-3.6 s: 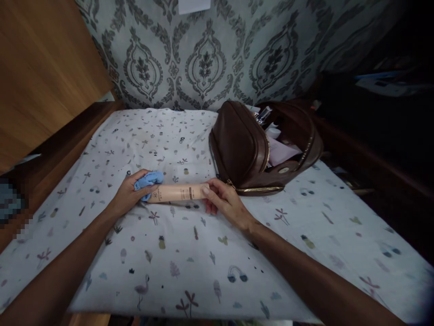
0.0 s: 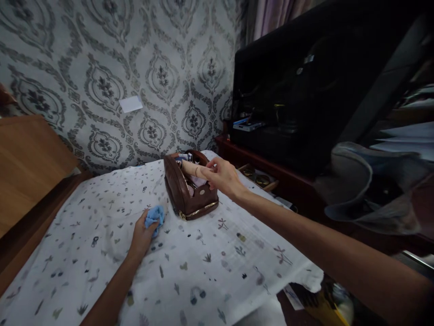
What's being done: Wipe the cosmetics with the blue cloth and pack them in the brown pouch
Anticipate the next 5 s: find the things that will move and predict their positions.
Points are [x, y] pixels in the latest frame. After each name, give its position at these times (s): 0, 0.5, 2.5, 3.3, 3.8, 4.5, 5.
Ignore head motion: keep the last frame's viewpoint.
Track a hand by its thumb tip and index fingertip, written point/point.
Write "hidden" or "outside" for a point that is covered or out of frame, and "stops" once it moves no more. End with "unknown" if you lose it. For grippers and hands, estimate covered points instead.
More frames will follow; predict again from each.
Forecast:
beige cosmetic tube: [194, 169] [189, 174] [192, 182] stops
blue cloth: [155, 217] [158, 219] [160, 220] [161, 221] [136, 207] [139, 205] [139, 205]
left hand: [159, 218]/[158, 212] [160, 222]/[161, 215] [161, 225]/[162, 216] [162, 226]/[162, 219] [141, 205]/[139, 210] [148, 188]/[146, 186] [171, 158]/[170, 155]
right hand: [200, 171]/[206, 171] [190, 177]/[198, 178] unknown

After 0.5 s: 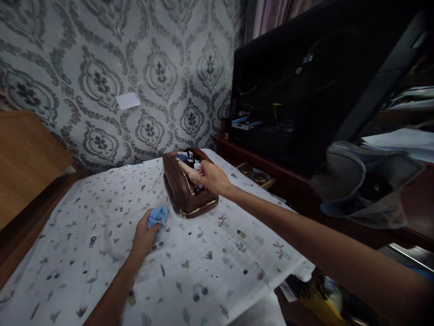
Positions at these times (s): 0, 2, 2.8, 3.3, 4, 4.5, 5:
blue cloth: [158, 217] [160, 218] [162, 219] [136, 206] [139, 203] stops
left hand: [161, 220]/[161, 214] [162, 223]/[162, 214] [163, 224]/[162, 217] [141, 204]/[139, 208] [147, 186]/[146, 185] [171, 156]/[169, 153] [170, 146]/[172, 153]

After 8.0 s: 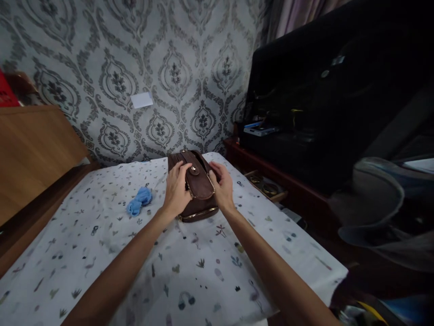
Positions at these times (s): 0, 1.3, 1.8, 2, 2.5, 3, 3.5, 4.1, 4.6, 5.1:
left hand: [189, 185]/[193, 165] [195, 200]/[198, 193] [168, 153]/[168, 154] [175, 153]/[172, 154] [178, 153]/[175, 155] [177, 154]/[175, 156] [178, 150]/[175, 150] [180, 146]/[177, 145] [192, 144]/[190, 144] [190, 139]/[188, 140]
right hand: [209, 170]/[209, 164] [202, 183]/[198, 171] [202, 183]/[197, 171] [202, 183]/[198, 171] [202, 184]/[198, 171] [202, 184]/[198, 172] [203, 184]/[198, 172] [202, 183]/[198, 172] [203, 183]/[199, 172] [196, 185]/[199, 172]

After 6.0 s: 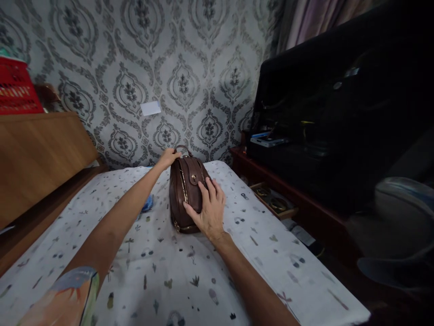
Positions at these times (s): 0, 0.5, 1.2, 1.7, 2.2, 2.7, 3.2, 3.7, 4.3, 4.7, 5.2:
left hand: [181, 155]/[177, 158] [194, 153]/[191, 153] [195, 150]/[192, 154] [183, 156]/[178, 159] [181, 158]/[176, 161] [193, 157]/[189, 157] [197, 154]/[190, 159] [191, 159]/[185, 159] [180, 163]/[175, 166] [181, 165]/[176, 167] [198, 157]/[192, 159]

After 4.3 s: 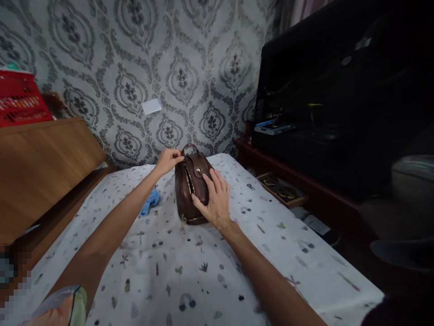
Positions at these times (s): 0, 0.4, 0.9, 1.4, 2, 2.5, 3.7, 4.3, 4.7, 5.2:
left hand: [184, 158]/[179, 161] [184, 160]/[180, 162] [201, 150]/[195, 153] [203, 153]/[197, 156] [186, 159]/[179, 163] [188, 160]/[190, 155] [207, 160]/[200, 165] [186, 163]/[181, 168] [188, 168]/[182, 172] [209, 165]/[208, 161]
right hand: [194, 194]/[202, 175] [194, 194]/[201, 175] [194, 194]/[201, 176] [194, 194]/[202, 176] [194, 194]/[201, 175] [194, 195]/[206, 175] [193, 197]/[201, 183] [194, 198]/[201, 180] [195, 197]/[203, 179] [208, 186]/[219, 176]

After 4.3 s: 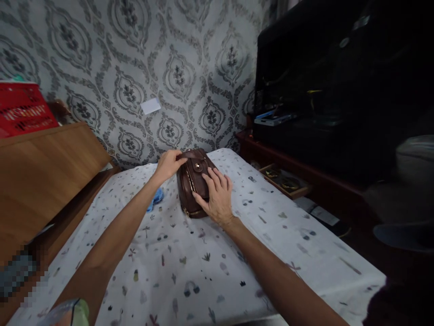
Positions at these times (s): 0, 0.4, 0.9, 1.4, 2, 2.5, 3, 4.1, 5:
left hand: [185, 159]/[181, 164] [187, 164]/[181, 168] [207, 159]/[207, 156] [205, 170]/[206, 159] [198, 154]/[202, 156] [207, 158]/[206, 158] [208, 158]/[201, 163] [190, 170]/[182, 175] [208, 157]/[206, 162]
right hand: [194, 192]/[200, 174] [194, 191]/[202, 174] [207, 180]/[218, 170] [218, 176]/[217, 169] [196, 192]/[215, 163] [204, 181]/[218, 162] [204, 182]/[218, 162] [195, 191]/[212, 162] [204, 193]/[215, 161]

